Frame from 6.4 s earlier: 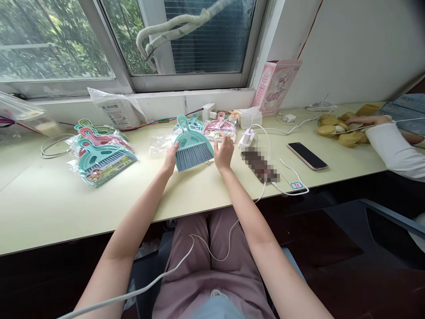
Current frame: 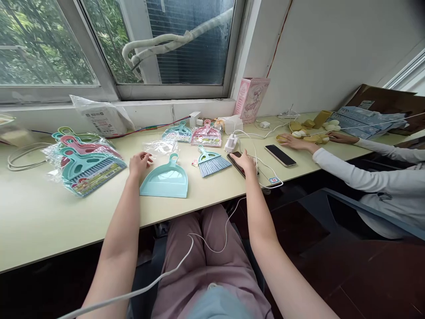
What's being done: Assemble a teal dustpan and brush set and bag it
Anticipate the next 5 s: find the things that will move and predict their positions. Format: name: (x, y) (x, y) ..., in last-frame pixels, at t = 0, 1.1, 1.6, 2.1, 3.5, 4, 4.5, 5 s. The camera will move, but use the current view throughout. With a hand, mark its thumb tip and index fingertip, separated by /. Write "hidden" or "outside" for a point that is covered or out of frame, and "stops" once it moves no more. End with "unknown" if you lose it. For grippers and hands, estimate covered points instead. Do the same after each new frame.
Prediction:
teal dustpan: (165, 180) (166, 180) (161, 164) (161, 156) (171, 159) (183, 161) (185, 156) (177, 153)
teal hand brush: (212, 162) (212, 162) (210, 164) (201, 171) (180, 156) (181, 160) (182, 155) (174, 153)
left hand: (149, 155)/(152, 156) (169, 166)/(168, 165) (152, 154)/(151, 154) (148, 151)/(150, 150) (164, 150)/(164, 149) (177, 156)/(175, 151) (177, 153)/(175, 146) (168, 149)/(164, 146)
right hand: (231, 154)/(245, 149) (227, 159)/(238, 151) (202, 159)/(205, 154) (194, 155)/(195, 155) (185, 145)/(187, 144) (183, 150)/(185, 146) (184, 149)/(185, 146) (193, 145)/(191, 143)

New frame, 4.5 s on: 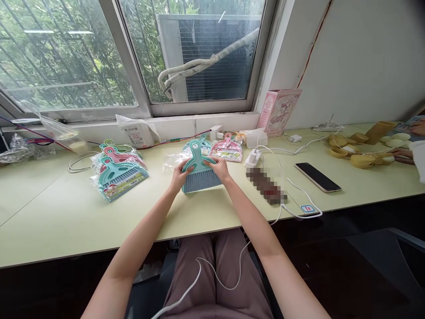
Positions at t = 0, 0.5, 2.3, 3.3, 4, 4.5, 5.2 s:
teal dustpan: (201, 171) (193, 168) (184, 169) (191, 163) stops
teal hand brush: (200, 168) (192, 166) (183, 167) (190, 161) (191, 159) stops
colorful paper label: (211, 179) (211, 179) (221, 172) (206, 162) (201, 168) (204, 161) (198, 169)
left hand: (195, 166)/(194, 159) (186, 162)/(184, 159) (176, 166)/(175, 164) (186, 163)/(186, 162) (192, 169)/(186, 158) stops
right hand: (202, 162)/(203, 159) (212, 158)/(210, 156) (228, 168)/(228, 163) (210, 157)/(214, 158) (207, 164)/(207, 165) (211, 158)/(214, 159) (205, 166)/(206, 166)

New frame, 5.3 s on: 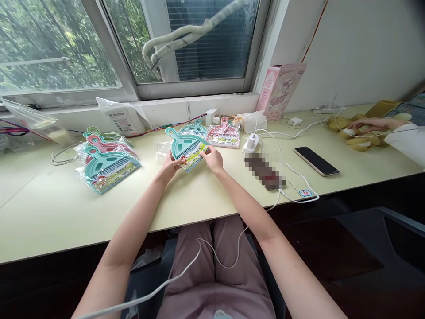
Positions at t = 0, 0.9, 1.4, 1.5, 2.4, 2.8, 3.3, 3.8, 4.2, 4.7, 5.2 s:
teal dustpan: (188, 148) (190, 149) (190, 149) (190, 149) (199, 146) (198, 147) (203, 144) (205, 144) (205, 142) (201, 146) (194, 154)
teal hand brush: (187, 144) (188, 145) (188, 145) (188, 145) (197, 142) (197, 143) (202, 141) (203, 140) (204, 138) (199, 143) (191, 151)
colorful paper label: (193, 157) (197, 157) (196, 157) (196, 158) (204, 153) (204, 154) (207, 152) (208, 152) (209, 151) (205, 154) (201, 159)
clear plastic bag: (163, 152) (163, 152) (163, 152) (163, 152) (175, 151) (180, 160) (174, 151) (174, 150) (174, 152) (165, 151) (154, 146)
left hand: (186, 161)/(180, 146) (187, 162)/(181, 145) (188, 162)/(182, 146) (186, 160)/(183, 146) (173, 164)/(182, 162) (177, 153)/(181, 150) (172, 162)/(181, 163) (176, 162)/(184, 161) (177, 168)/(193, 159) (172, 161)/(178, 160) (162, 160)/(169, 150)
right hand: (200, 154)/(203, 151) (200, 151)/(201, 151) (201, 151)/(201, 150) (201, 150)/(201, 150) (208, 148)/(210, 147) (207, 148)/(210, 147) (210, 148)/(212, 147) (211, 147)/(213, 146) (212, 148)/(214, 146) (209, 150)/(210, 148) (205, 152)/(206, 150)

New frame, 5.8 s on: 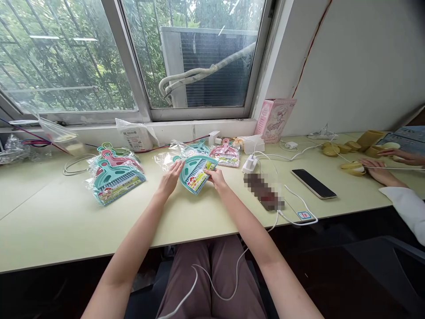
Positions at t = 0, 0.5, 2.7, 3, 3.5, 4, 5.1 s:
teal dustpan: (197, 172) (200, 167) (188, 169) (199, 162) (200, 162) stops
teal hand brush: (195, 168) (199, 164) (186, 166) (197, 158) (199, 159) stops
colorful paper label: (202, 178) (205, 173) (195, 177) (203, 170) (205, 171) stops
clear plastic bag: (170, 158) (167, 158) (188, 178) (198, 169) (200, 168) (200, 165) (201, 163)
left hand: (173, 175)/(185, 161) (170, 173)/(182, 161) (182, 169)/(196, 169) (174, 164)/(195, 166) (197, 177)/(195, 170) (198, 177)/(193, 172) (201, 175)/(200, 171)
right hand: (203, 171)/(205, 170) (209, 168)/(211, 167) (198, 169)/(199, 169) (208, 165)/(209, 164) stops

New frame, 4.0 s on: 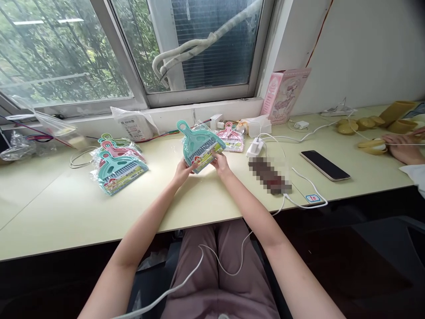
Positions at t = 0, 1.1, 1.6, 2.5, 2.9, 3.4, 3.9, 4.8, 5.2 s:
teal dustpan: (201, 147) (203, 147) (202, 149) (188, 148) (186, 152) (195, 156) (197, 159) (198, 147) (196, 144)
teal hand brush: (200, 144) (202, 143) (200, 146) (186, 144) (184, 148) (194, 153) (196, 155) (198, 143) (196, 141)
colorful paper label: (207, 157) (208, 156) (207, 158) (194, 155) (191, 157) (198, 163) (198, 168) (200, 157) (198, 155)
clear plastic bag: (201, 152) (202, 149) (200, 152) (186, 151) (185, 154) (194, 158) (195, 161) (198, 148) (196, 146)
left hand: (199, 164)/(194, 159) (202, 161)/(201, 157) (201, 163)/(200, 157) (187, 160)/(184, 152) (180, 161)/(180, 155) (188, 166)/(190, 162) (190, 169)/(192, 161) (192, 157)/(190, 156) (190, 156)/(188, 153)

